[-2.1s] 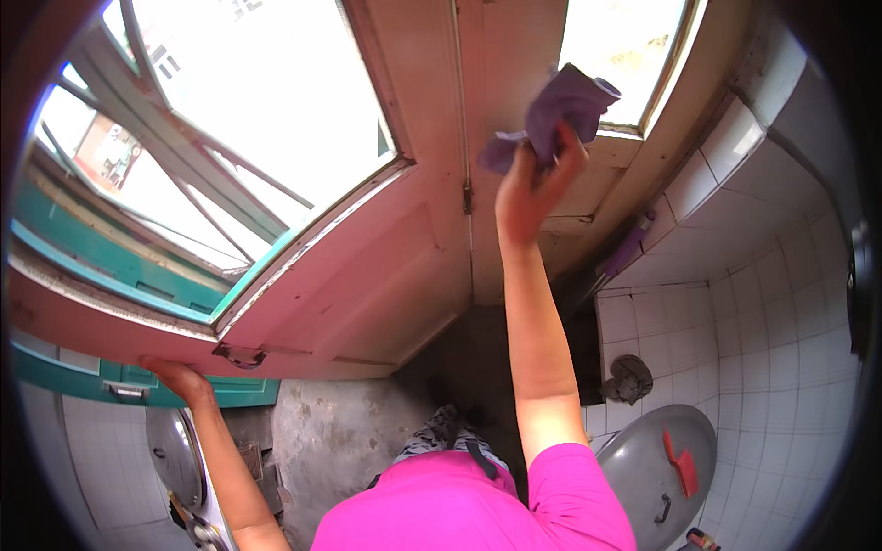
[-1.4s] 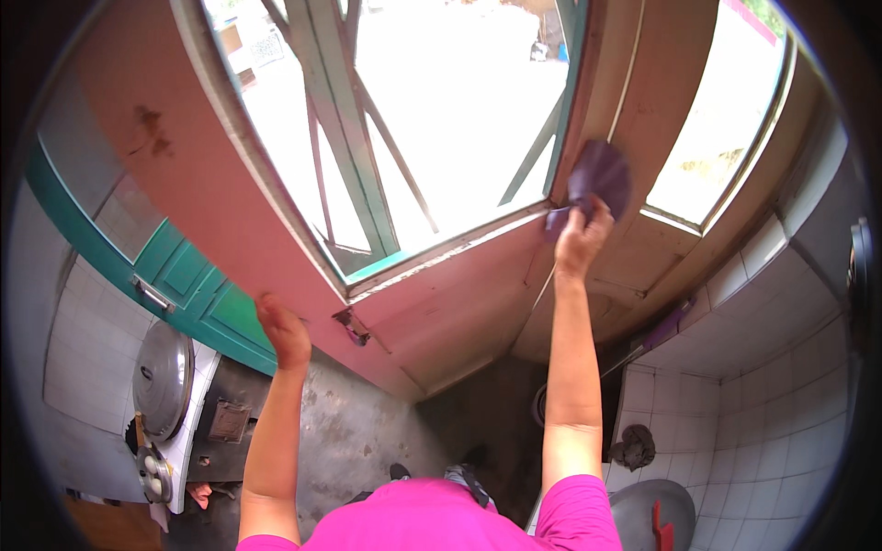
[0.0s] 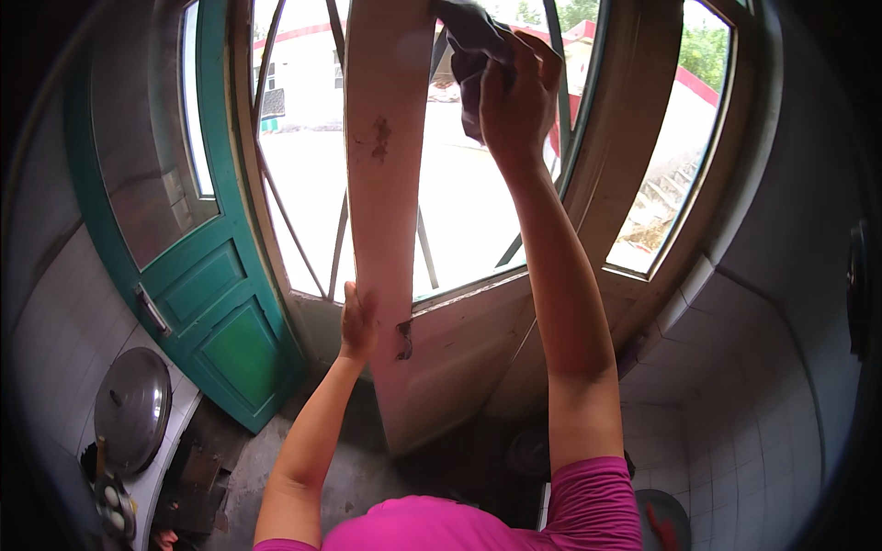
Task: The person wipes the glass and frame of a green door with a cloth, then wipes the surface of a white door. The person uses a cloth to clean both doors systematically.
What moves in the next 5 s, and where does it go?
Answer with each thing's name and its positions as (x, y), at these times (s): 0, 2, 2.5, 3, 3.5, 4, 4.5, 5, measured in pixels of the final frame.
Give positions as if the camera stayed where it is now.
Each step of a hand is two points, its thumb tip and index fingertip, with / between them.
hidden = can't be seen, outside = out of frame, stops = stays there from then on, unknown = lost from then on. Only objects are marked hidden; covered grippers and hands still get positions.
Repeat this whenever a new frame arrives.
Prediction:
purple cloth: (475, 55) (584, 76) (537, 236) (574, 129) (491, 357) (534, 424) (577, 493) (598, 392)
green and off-white door with glass pane: (462, 248) (444, 225) (434, 235) (447, 241) (479, 251) (591, 295) (651, 303) (655, 306)
left hand: (374, 290)/(366, 290) (328, 323)/(318, 303) (320, 327)/(309, 308) (322, 324)/(308, 305) (404, 344)/(388, 328) (523, 509)/(539, 472) (554, 498)/(561, 493) (598, 436)/(612, 407)
right hand: (497, 65)/(504, 37) (601, 100)/(598, 84) (537, 238)/(536, 225) (573, 152)/(577, 141) (510, 378)/(498, 353) (531, 476)/(544, 439) (594, 505)/(590, 475) (575, 481)/(597, 461)

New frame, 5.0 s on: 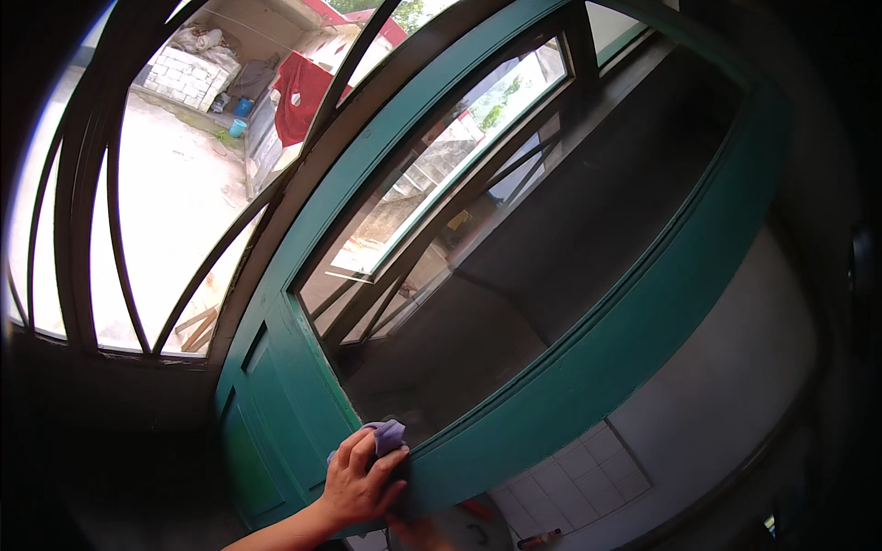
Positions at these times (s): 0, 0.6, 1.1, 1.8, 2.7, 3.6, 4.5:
purple cloth: (379, 439) (435, 190) (630, 106) (620, 59) (620, 90) (438, 327) hidden
green and off-white door with glass pane: (400, 324) (435, 365) (408, 349) (410, 350) (429, 346) (417, 339) (442, 379)
left hand: (400, 480)/(406, 453) (427, 207)/(446, 170) (609, 113)/(630, 110) (592, 59)/(618, 49) (591, 85)/(610, 92) (421, 344)/(442, 359) (719, 90)/(720, 91)
right hand: (381, 515)/(388, 488) (396, 521)/(403, 511) (380, 513)/(389, 504) (395, 508)/(405, 497) (383, 516)/(390, 512) (409, 490)/(408, 491) (372, 498)/(393, 497)

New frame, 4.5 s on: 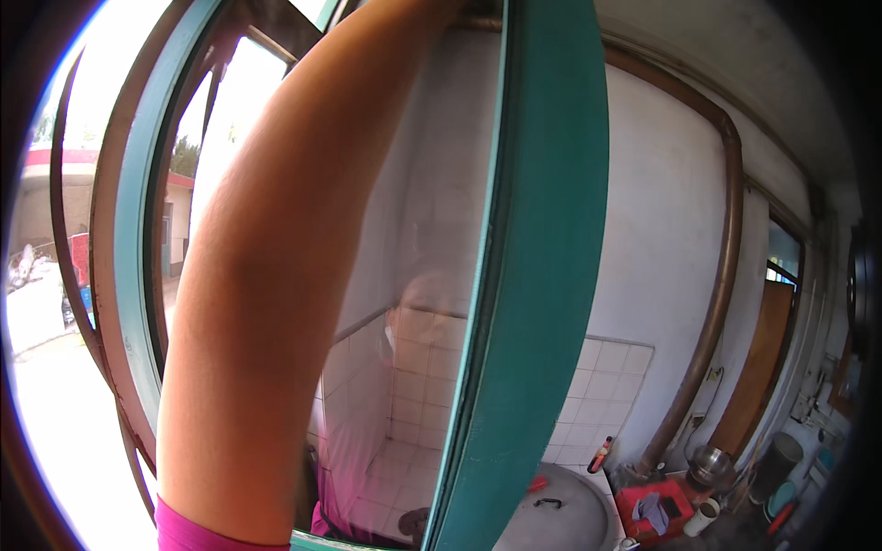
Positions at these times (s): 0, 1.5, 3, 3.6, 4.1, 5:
purple cloth: hidden hidden (421, 525) (230, 451) (242, 118) outside
green and off-white door with glass pane: (393, 441) (331, 478) (290, 500) (288, 483) (292, 456) (320, 443)
left hand: outside (403, 112)/(426, 93) (204, 492)/(157, 449) (210, 450)/(152, 392) (215, 457)/(161, 402) (223, 471)/(173, 416)
right hand: outside outside/(453, 547) (428, 523)/(446, 510) (282, 464)/(235, 455) (260, 169)/(235, 139) outside

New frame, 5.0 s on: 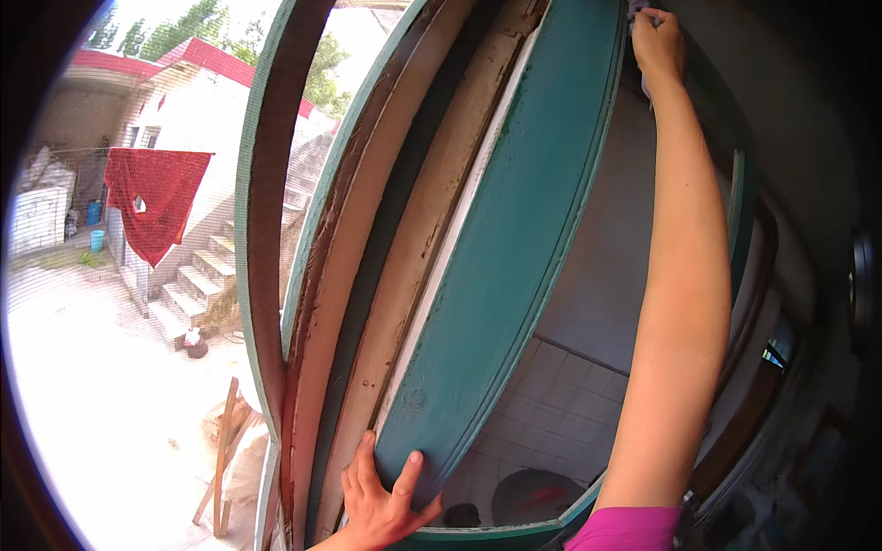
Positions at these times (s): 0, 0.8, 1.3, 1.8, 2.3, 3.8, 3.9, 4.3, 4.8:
purple cloth: (639, 19) (471, 499) (553, 401) outside outside (461, 550) outside outside outside
green and off-white door with glass pane: (531, 455) (523, 478) (497, 489) (499, 491) (489, 498) (474, 494) (473, 499) (455, 525) outside
left hand: (430, 495)/(416, 454) (419, 495)/(403, 448) (395, 476)/(398, 438) (378, 522)/(381, 488) outside/(360, 550) outside outside outside outside
right hand: (640, 17)/(643, 18) (448, 510)/(445, 500) (584, 397)/(601, 382) outside outside (557, 539)/(547, 526) (557, 540)/(547, 528) outside outside

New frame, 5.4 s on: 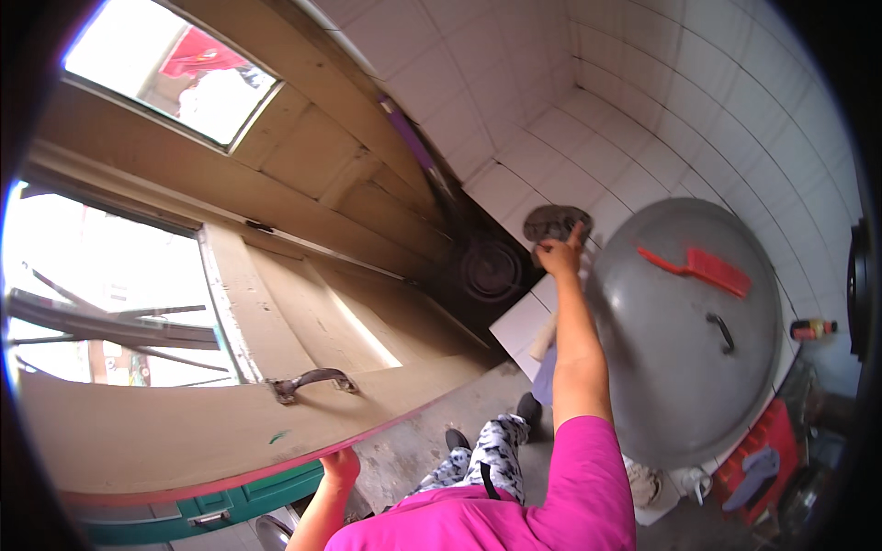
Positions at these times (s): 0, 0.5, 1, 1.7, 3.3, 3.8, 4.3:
green and off-white door with glass pane: (214, 310) (219, 323) (263, 246) (277, 229) (257, 155) (269, 152) (265, 169)
grey rag: (557, 225) (471, 335) (387, 449) (257, 261) (174, 202) (143, 188) (112, 174)
left hand: (340, 435)/(336, 425) (374, 421)/(372, 417) (386, 442)/(396, 416) (264, 268)/(240, 253) (179, 214)/(166, 204) unknown
right hand: (539, 247)/(542, 240) (484, 357)/(478, 361) (436, 422)/(448, 417) (548, 359)/(532, 297) (562, 373)/(551, 325) (507, 361)/(497, 313) (541, 380)/(531, 330)

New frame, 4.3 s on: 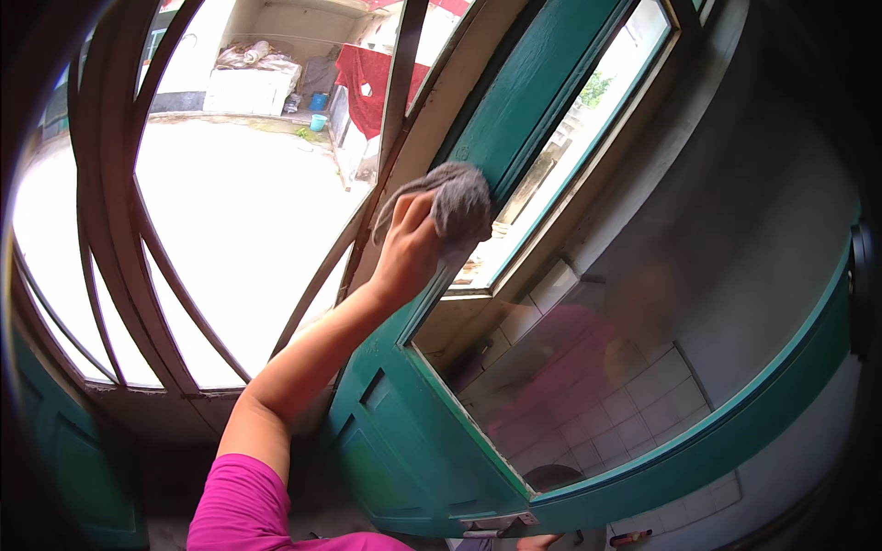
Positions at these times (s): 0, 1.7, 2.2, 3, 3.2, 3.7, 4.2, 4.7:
green and off-white door with glass pane: (524, 379) (510, 405) (500, 404) (499, 405) (508, 407) (503, 390) (516, 376) (484, 340)
grey rag: (455, 202) (429, 423) (474, 478) (458, 480) (445, 476) (449, 465) hidden hidden
left hand: (443, 233)/(455, 209) (422, 422)/(419, 411) (474, 500)/(478, 477) (444, 493)/(455, 477) (426, 481)/(436, 470) (448, 484)/(441, 458) unknown
right hand: (563, 511)/(550, 496) (567, 506)/(557, 488) (564, 513)/(552, 496) (565, 513)/(553, 496) (562, 509)/(552, 493) (554, 505)/(548, 490) (537, 500)/(514, 483) (509, 498)/(483, 486)

